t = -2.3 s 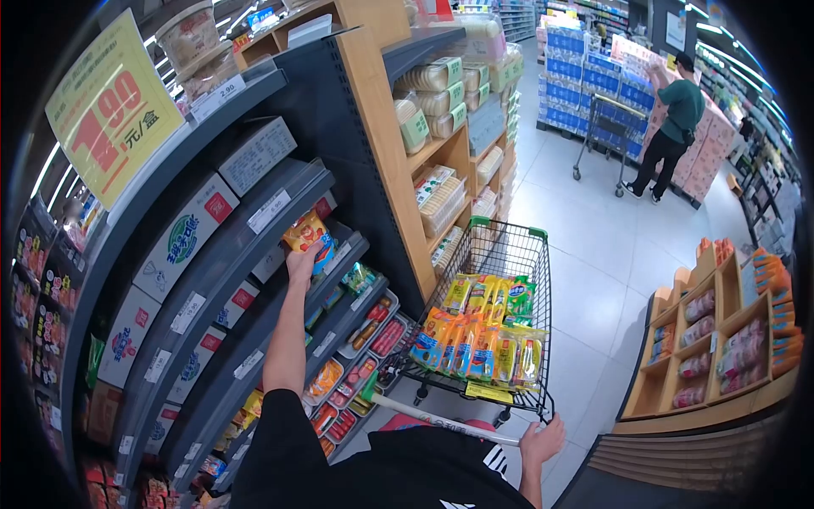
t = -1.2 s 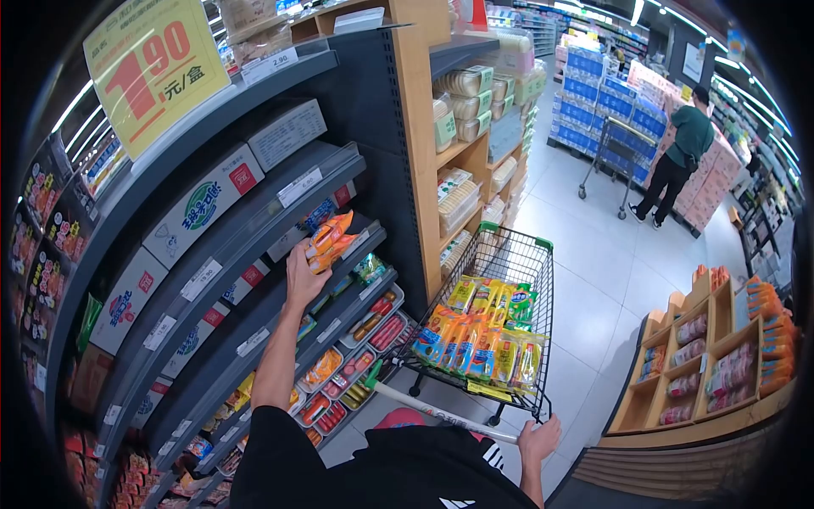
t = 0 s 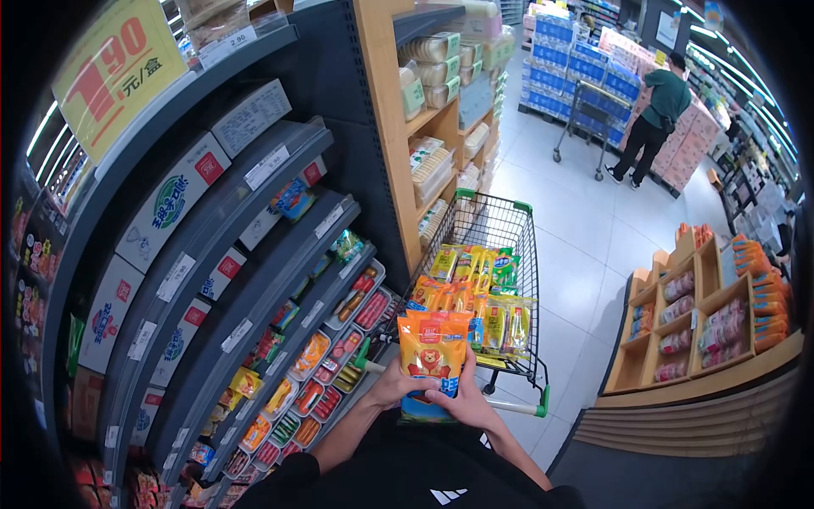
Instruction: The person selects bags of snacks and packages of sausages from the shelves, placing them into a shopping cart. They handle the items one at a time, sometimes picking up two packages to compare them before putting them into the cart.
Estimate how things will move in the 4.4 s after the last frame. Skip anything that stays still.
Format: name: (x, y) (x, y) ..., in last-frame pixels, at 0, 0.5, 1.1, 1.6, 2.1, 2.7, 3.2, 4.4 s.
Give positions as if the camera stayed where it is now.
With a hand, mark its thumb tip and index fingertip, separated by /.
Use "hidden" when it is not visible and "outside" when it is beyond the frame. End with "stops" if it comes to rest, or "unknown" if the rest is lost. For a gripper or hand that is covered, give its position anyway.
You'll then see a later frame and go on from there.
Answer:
orange and blue snack bags: (293, 200) (293, 200) (293, 200) (293, 200) (293, 200) (296, 198) (295, 205) (412, 364)
left hand: (438, 383)/(440, 351) (437, 384)/(437, 350) (434, 370)/(432, 353) (426, 367)/(426, 353) (307, 230)/(299, 224) (292, 198)/(271, 203) (285, 198)/(275, 198) (402, 380)/(396, 369)
right hand: (426, 391)/(465, 340) (424, 393)/(455, 348) (426, 382)/(450, 346) (422, 382)/(445, 345) stops

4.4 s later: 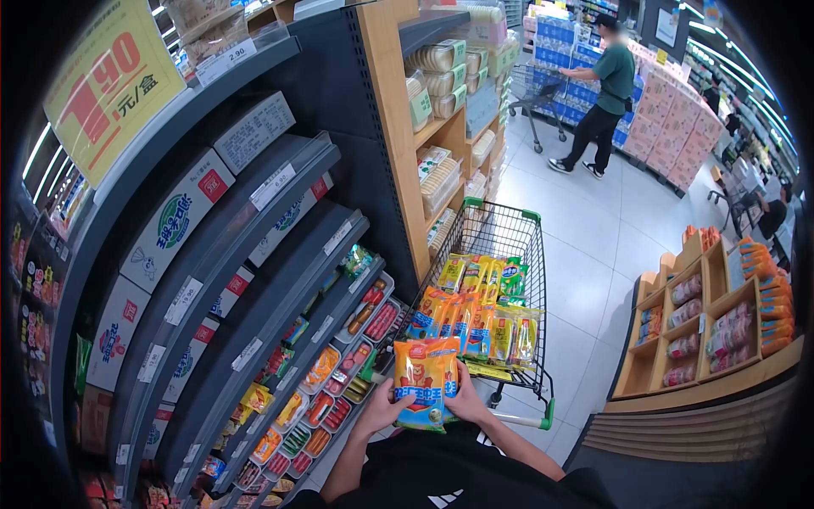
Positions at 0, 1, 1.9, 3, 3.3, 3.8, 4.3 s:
shopping cart with green trim: (485, 302) (485, 302) (474, 300) (477, 312) (480, 316) (483, 329) (479, 344)
orange and blue snack bags: (424, 380) (445, 380) (454, 326) (470, 344) stops
left hand: (414, 398)/(408, 386) (437, 397)/(422, 374) (400, 361)/(396, 365) (406, 370)/(402, 373) (413, 379)/(408, 382) (414, 407)/(410, 410) (413, 432)/(410, 435)
right hand: (431, 396)/(451, 358) (442, 393)/(449, 365) (446, 331)/(475, 313) (440, 402)/(444, 383) (444, 411)/(448, 397) (445, 435)/(450, 423) (448, 457)/(453, 447)

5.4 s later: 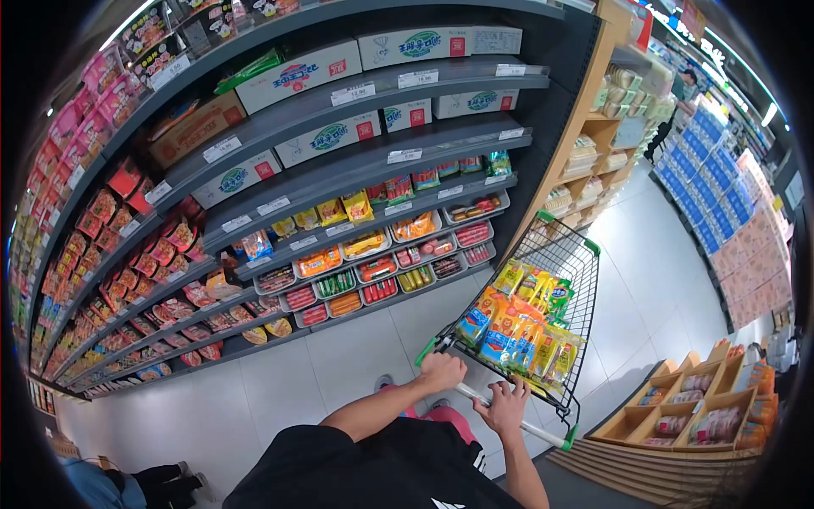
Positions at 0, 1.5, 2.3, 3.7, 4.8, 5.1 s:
shopping cart with green trim: (524, 321) (487, 363) (479, 371) (474, 350) stops
blue sausage package: (256, 246) (267, 251) (257, 256) (333, 354) (357, 358) (355, 353)
left hand: (463, 366)/(451, 371) (257, 238)/(253, 231) (245, 243)/(245, 242) (312, 358)/(324, 344) (244, 244)/(240, 242) (245, 248)/(243, 245)
right hand: (477, 399)/(493, 389) (370, 419)/(390, 403) (355, 423)/(377, 409) (330, 360)/(330, 357) (351, 364)/(351, 363) (349, 361)/(350, 356)

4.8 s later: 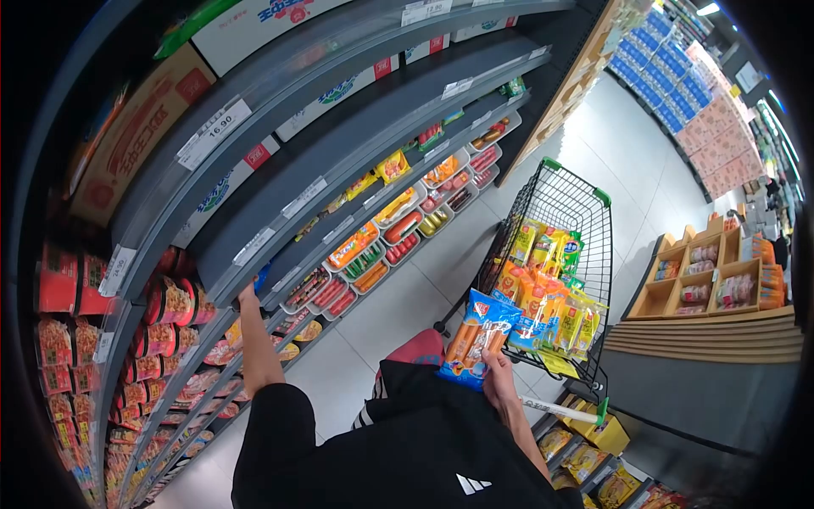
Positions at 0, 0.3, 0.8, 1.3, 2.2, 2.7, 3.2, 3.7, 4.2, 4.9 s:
blue sausage package: (478, 340) (474, 336) (467, 329) (467, 331) (500, 341) (500, 352) (507, 347) hidden hidden hidden
blue sausage packages: (261, 277) (270, 280) (277, 274) (285, 255) (282, 275) (366, 323) (477, 381) stops
left hand: (248, 266)/(241, 266) (255, 271)/(248, 268) (263, 271)/(258, 266) (264, 253)/(247, 257) (270, 264)/(275, 261) (359, 340)/(357, 321) (481, 410)/(480, 364) (451, 397)/(435, 338) (454, 397)/(451, 346) (453, 395)/(461, 343)
right hand: (484, 351)/(479, 349) (480, 349)/(474, 343) (472, 342)/(466, 335) (474, 343)/(467, 335) (510, 349)/(499, 344) (507, 360)/(500, 349) (500, 370)/(483, 350) (496, 372)/(466, 362) (499, 371)/(466, 363) (499, 382)/(486, 357)

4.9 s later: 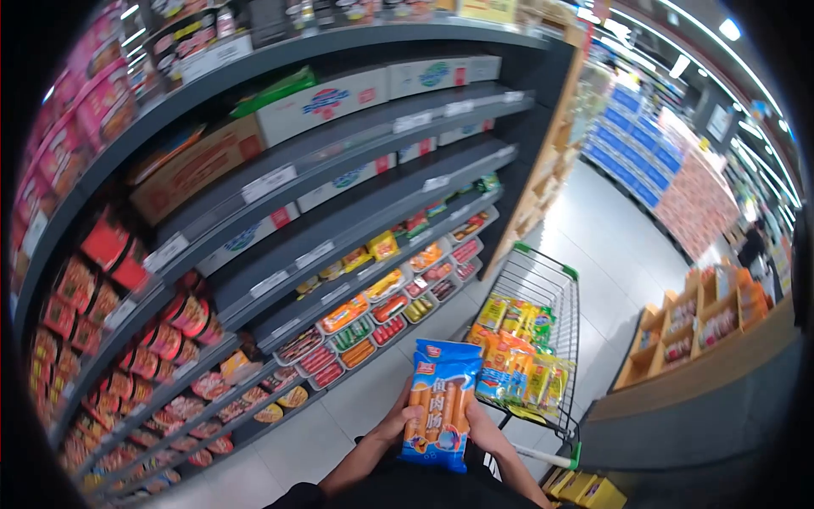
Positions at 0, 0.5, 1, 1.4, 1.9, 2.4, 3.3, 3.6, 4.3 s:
blue sausage package: hidden hidden hidden hidden hidden hidden (458, 384) (457, 391) (506, 360)
blue sausage packages: (440, 403) (423, 397) (405, 378) (418, 381) (415, 385) (428, 400) (473, 414) (487, 415) (532, 371)
left hand: (420, 409)/(430, 376) (403, 409)/(420, 389) (389, 384)/(404, 380) (395, 377)/(412, 381) (395, 378)/(411, 387) (411, 402)/(422, 384) (467, 423)/(449, 367) (451, 380)/(444, 350) (450, 384)/(438, 363)
right hand: (462, 403)/(452, 389) (456, 403)/(463, 378) (514, 506)/(505, 499) outside/(521, 508) outside/(542, 484) (443, 415)/(463, 384) (478, 424)/(467, 413) (500, 417)/(482, 405) (536, 380)/(527, 373)

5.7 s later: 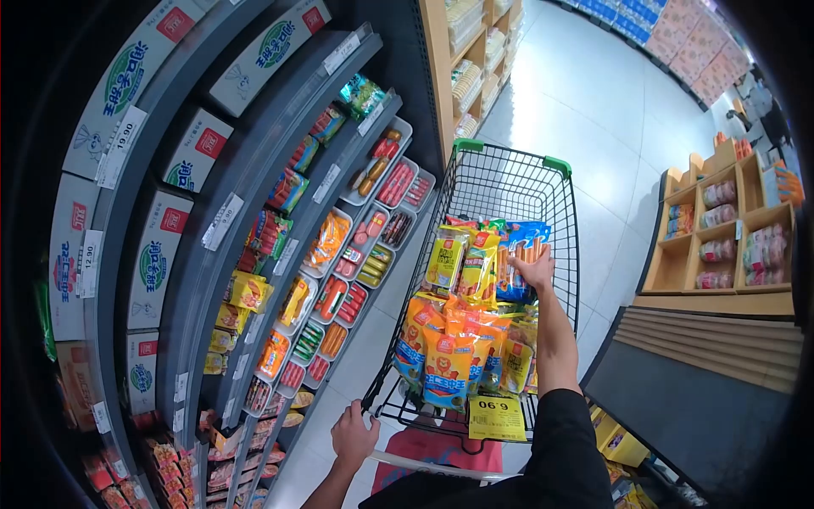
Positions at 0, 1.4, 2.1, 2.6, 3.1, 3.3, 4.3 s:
shopping cart with green trim: (481, 299) (499, 311) (493, 308) (492, 298) (487, 303) stops
blue sausage packages: (524, 260) (534, 246) stops
left hand: (372, 418)/(359, 404) (384, 406)/(370, 393) (346, 414)/(333, 397) (234, 401)/(210, 400) (218, 357)/(213, 350) (220, 359)/(217, 354) (224, 379)/(219, 366)
right hand: (510, 261)/(550, 244) (529, 437)/(548, 419) (547, 426)/(554, 415) (553, 425)/(564, 412) (492, 469)/(518, 454) (482, 461)/(513, 445) (482, 441)/(509, 440)

